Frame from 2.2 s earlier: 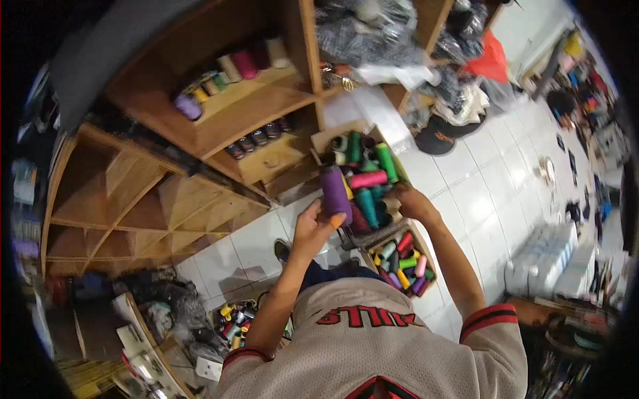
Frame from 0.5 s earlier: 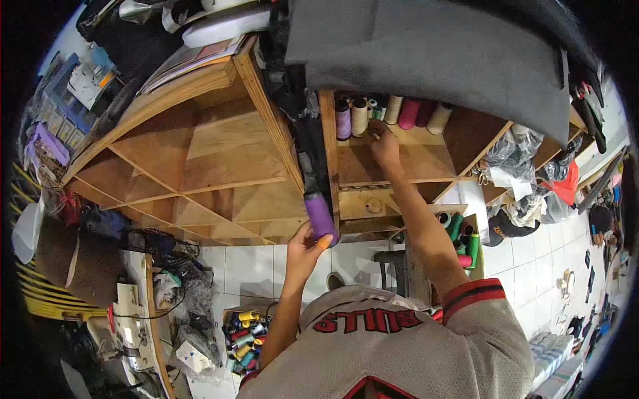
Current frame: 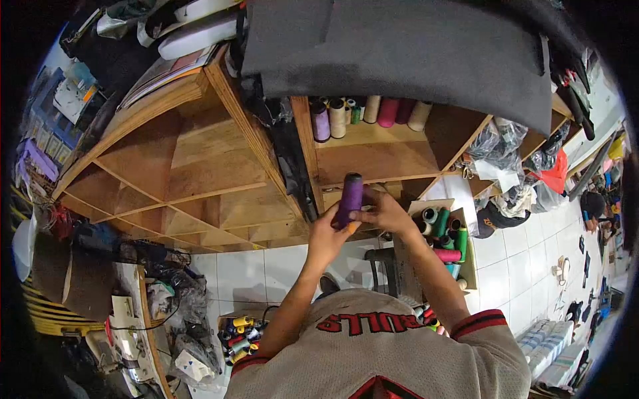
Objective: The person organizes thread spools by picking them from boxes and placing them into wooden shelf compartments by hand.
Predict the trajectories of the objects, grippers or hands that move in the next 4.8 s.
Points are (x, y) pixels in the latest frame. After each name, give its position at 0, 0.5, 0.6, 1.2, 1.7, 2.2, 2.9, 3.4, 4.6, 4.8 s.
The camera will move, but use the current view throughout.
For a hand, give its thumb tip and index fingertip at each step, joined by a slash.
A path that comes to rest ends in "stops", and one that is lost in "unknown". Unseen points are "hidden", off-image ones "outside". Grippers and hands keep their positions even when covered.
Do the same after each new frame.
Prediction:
dark purple thread spool: (349, 200) (360, 116) (357, 116) stops
teal thread spool: (439, 279) (439, 279) (439, 279) (439, 279) (439, 279) (444, 271) (420, 258) (391, 257) (342, 241) (346, 236)
tan thread spool: (456, 285) (456, 285) (456, 285) (456, 285) (456, 285) (456, 285) (453, 289) (453, 287) (378, 126) hidden
left hand: (358, 223)/(346, 203) (337, 232)/(319, 212) (329, 233)/(312, 215) (340, 231)/(336, 215) (429, 268)/(432, 257) (428, 269)/(430, 261) (421, 272)/(412, 256) (392, 255)/(378, 232) (341, 238)/(322, 219) (345, 234)/(327, 214)
right hand: (352, 215)/(351, 197) (356, 126)/(366, 109) (352, 125)/(363, 109) (409, 169)/(408, 156) (450, 285)/(453, 281) (441, 279)/(452, 279) (472, 291)/(465, 279) (462, 292)/(458, 279) (375, 129)/(381, 119) (380, 133)/(385, 122)

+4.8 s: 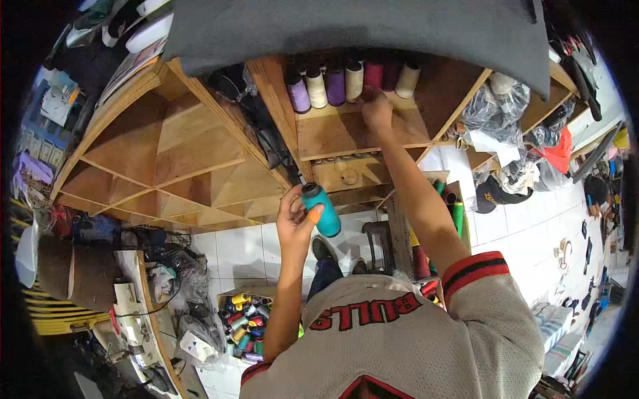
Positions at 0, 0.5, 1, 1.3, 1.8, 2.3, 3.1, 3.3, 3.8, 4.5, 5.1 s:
teal thread spool: (321, 209) (358, 146) (372, 85) stops
yellow thread spool: (413, 238) (413, 238) (413, 238) (413, 238) (413, 238) (416, 231) (347, 191) (335, 199) (339, 187) (309, 114) (299, 107)
maroon thread spool: (420, 262) (420, 262) (420, 262) (420, 262) (420, 262) (422, 259) (411, 98) (392, 89) stops
left hand: (320, 207)/(302, 187) (368, 147)/(347, 123) (330, 170)/(307, 151) (331, 175)/(314, 157) (416, 225)/(417, 213) (423, 219)/(414, 209) (336, 180)/(330, 158) (324, 189)/(316, 168) (335, 180)/(323, 158) (320, 174)/(288, 155) (348, 207)/(342, 191)
right hand: (363, 100)/(368, 89) (363, 169)/(366, 145) (370, 99)/(383, 89) (372, 103)/(382, 94) (428, 238)/(433, 240) (421, 267)/(428, 260) (405, 110)/(417, 100) (387, 93)/(399, 86) (392, 117)/(400, 113) (309, 130)/(319, 113) (350, 161)/(353, 151)

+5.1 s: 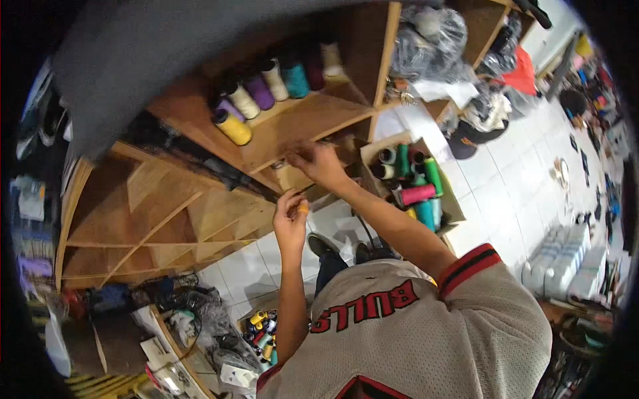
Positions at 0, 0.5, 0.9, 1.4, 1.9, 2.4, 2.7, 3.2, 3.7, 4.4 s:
bright pink thread spool: (416, 195) (424, 190) (417, 192) (266, 181) (242, 148) stops
bright green thread spool: (433, 177) (433, 170) (432, 169) (430, 170) (399, 158) (267, 114) (244, 110) stops
teal thread spool: (425, 213) (425, 213) (425, 213) (425, 213) (425, 213) (425, 213) (425, 213) (425, 213) (428, 211) (397, 207)
left hand: (306, 204)/(296, 190) (414, 199)/(407, 184) (406, 206)/(401, 188) (283, 192)/(275, 187) (259, 148)/(239, 153) (255, 149)/(240, 160) (253, 156)/(233, 164) (260, 178)/(249, 181) (394, 192)/(392, 183) (385, 225)/(395, 196)
right hand: (292, 159)/(293, 148) (435, 184)/(442, 173) (437, 176)/(441, 175) (433, 180)/(441, 175) (397, 177)/(404, 157) (270, 132)/(274, 106) (252, 125)/(253, 103) (274, 128)/(275, 115) (425, 213)/(437, 205) (413, 194)/(403, 205)

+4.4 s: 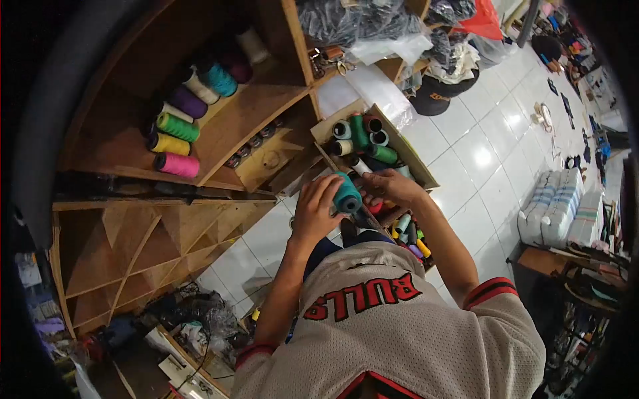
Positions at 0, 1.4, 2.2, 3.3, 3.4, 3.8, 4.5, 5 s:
teal thread spool: (344, 194) (219, 214) (216, 128) (208, 98) stops
medium green thread spool: (383, 155) (188, 114) stops
yellow thread spool: (381, 193) (381, 193) (381, 193) (381, 193) (381, 193) (385, 197) (315, 199) (295, 176)
pale grey-blue thread spool: (403, 174) (403, 174) (403, 174) (403, 174) (403, 174) (403, 174) (399, 173) (399, 142)
left hand: (341, 212)/(343, 180) (228, 216)/(217, 207) (227, 166)/(197, 158) (324, 186)/(314, 170) (337, 186)/(328, 170) (344, 195)/(335, 178) (326, 205)/(317, 193) (329, 176)/(318, 145)
right hand: (366, 172)/(360, 184) (183, 124)/(187, 99) (226, 152)/(223, 119) (380, 177)/(384, 169) (379, 185)/(384, 175) (376, 185)/(379, 177) (397, 185)/(407, 181) (403, 164)/(401, 131)

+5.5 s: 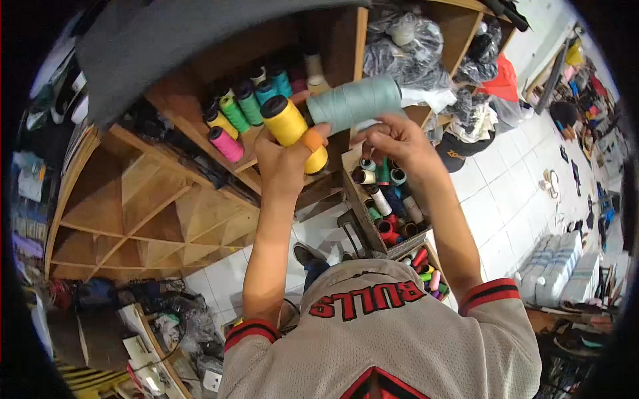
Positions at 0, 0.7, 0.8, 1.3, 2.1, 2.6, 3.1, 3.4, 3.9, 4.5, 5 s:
yellow thread spool: (294, 134) (288, 168) (269, 176) (320, 190) (289, 190) (285, 193) (301, 153) (321, 102) (307, 82) stops
pale grey-blue thread spool: (353, 105) (349, 157) (337, 149) (327, 139) (298, 89) (292, 94) stops
left hand: (325, 128)/(306, 97) (323, 179)/(308, 142) (307, 179)/(287, 136) (323, 179)/(319, 164) (300, 179)/(293, 174) (285, 184)/(287, 179) (307, 151)/(297, 140) (308, 155)/(281, 138) (292, 175)/(269, 159) (309, 194)/(299, 182) (346, 209)/(337, 190)
right hand: (370, 135)/(359, 123) (363, 111)/(360, 102) (348, 128)/(345, 119) (345, 138)/(330, 145) (294, 98)/(305, 81) (289, 105)/(300, 84) (312, 162)/(310, 143) (322, 112)/(328, 97) (309, 92)/(319, 85) (376, 193)/(381, 188) (364, 190)/(376, 179)

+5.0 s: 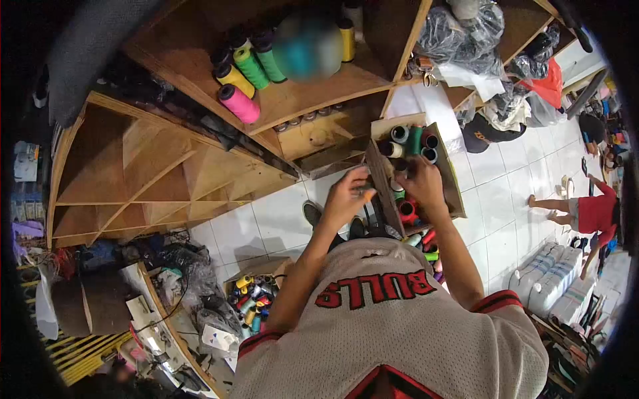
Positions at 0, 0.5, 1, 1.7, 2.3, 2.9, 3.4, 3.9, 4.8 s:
white thread spool: (398, 183) (346, 176) (328, 182) (304, 168) (294, 178) (291, 181) (292, 182) (293, 180) (258, 185)
dark green thread spool: (413, 140) (415, 136) (418, 134) (375, 169) (365, 27) (362, 30) (364, 39) stops
maroon thread spool: hidden hidden hidden (334, 156) (324, 169) (320, 171) (322, 172) (322, 171) (256, 86)
left hand: (373, 191)/(366, 167) (353, 187)/(351, 172) (329, 179)/(335, 169) (323, 166)/(314, 160) (313, 173)/(304, 171) (310, 176)/(302, 170) (311, 176)/(304, 172) (312, 174)/(304, 171) (280, 180)/(270, 174)
right hand: (395, 173)/(409, 161) (406, 142)/(425, 128) (411, 142)/(430, 129) (378, 172)/(375, 142) (358, 20)/outside (357, 18)/(355, 17) (363, 35)/(369, 39) (359, 60)/(371, 59) (263, 97)/(266, 78)

